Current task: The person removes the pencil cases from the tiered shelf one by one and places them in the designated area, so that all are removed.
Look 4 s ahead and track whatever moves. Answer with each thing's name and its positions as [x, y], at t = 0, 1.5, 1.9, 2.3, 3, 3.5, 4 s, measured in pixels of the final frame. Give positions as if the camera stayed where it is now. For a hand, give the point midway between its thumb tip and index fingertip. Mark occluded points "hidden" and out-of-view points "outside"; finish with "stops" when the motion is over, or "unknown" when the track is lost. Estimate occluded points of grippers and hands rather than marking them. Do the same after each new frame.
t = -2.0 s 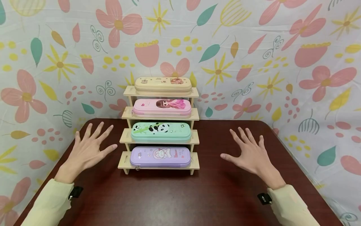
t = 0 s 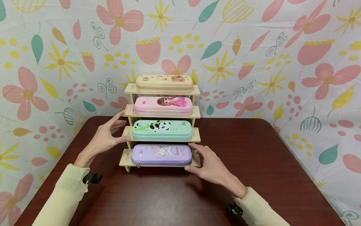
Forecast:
purple cartoon pencil case: [162, 154] [162, 155] [164, 156] [164, 156] [164, 156] [166, 156] [170, 155]

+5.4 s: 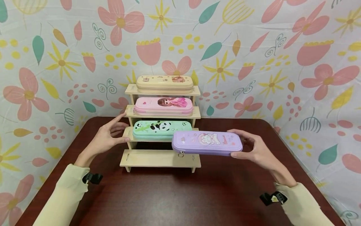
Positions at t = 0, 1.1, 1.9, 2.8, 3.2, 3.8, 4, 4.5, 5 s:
purple cartoon pencil case: [207, 142] [241, 123] [235, 126] [230, 128] stops
right hand: [235, 143] [266, 124] [256, 126] [252, 129] [252, 129] [251, 127] [252, 127] [255, 126] [253, 130]

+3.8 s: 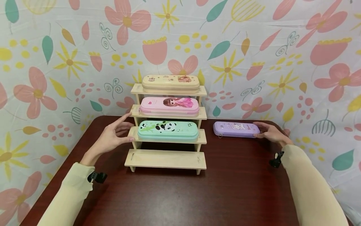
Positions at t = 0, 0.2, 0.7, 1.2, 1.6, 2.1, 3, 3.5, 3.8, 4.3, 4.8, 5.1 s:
right hand: [259, 129] [260, 128] [264, 128] [261, 133] [246, 135] [219, 131] [197, 131] stops

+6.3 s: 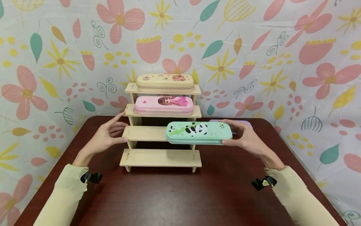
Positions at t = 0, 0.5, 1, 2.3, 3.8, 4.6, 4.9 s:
green panda pencil case: [199, 132] [226, 135] [242, 136] [238, 139] [238, 138] [230, 141] [230, 141]
right hand: [225, 132] [253, 135] [268, 137] [260, 138] [259, 136] [262, 133] [255, 129]

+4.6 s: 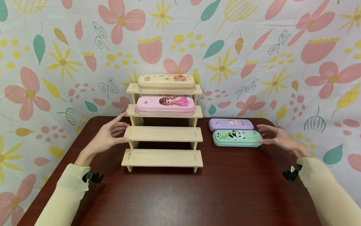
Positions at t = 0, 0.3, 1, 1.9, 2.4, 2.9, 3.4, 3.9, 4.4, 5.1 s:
pink princess pencil case: [165, 104] [165, 104] [165, 104] [165, 104] [165, 104] [166, 104] [165, 106] [167, 106] [170, 107] [185, 110]
right hand: [264, 133] [257, 129] [225, 117] [200, 104] [195, 105] [194, 106] [191, 107] [192, 107] [195, 107] [210, 109]

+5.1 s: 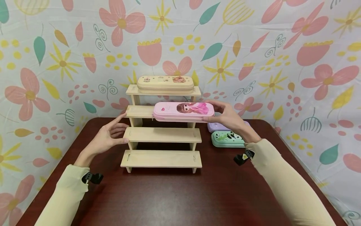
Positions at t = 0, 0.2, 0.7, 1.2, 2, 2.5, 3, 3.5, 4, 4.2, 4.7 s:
pink princess pencil case: [184, 111] [190, 112] [209, 118] [229, 127] [243, 147] [244, 152] stops
right hand: [208, 110] [215, 112] [236, 117] [256, 128] [269, 147] [269, 151] stops

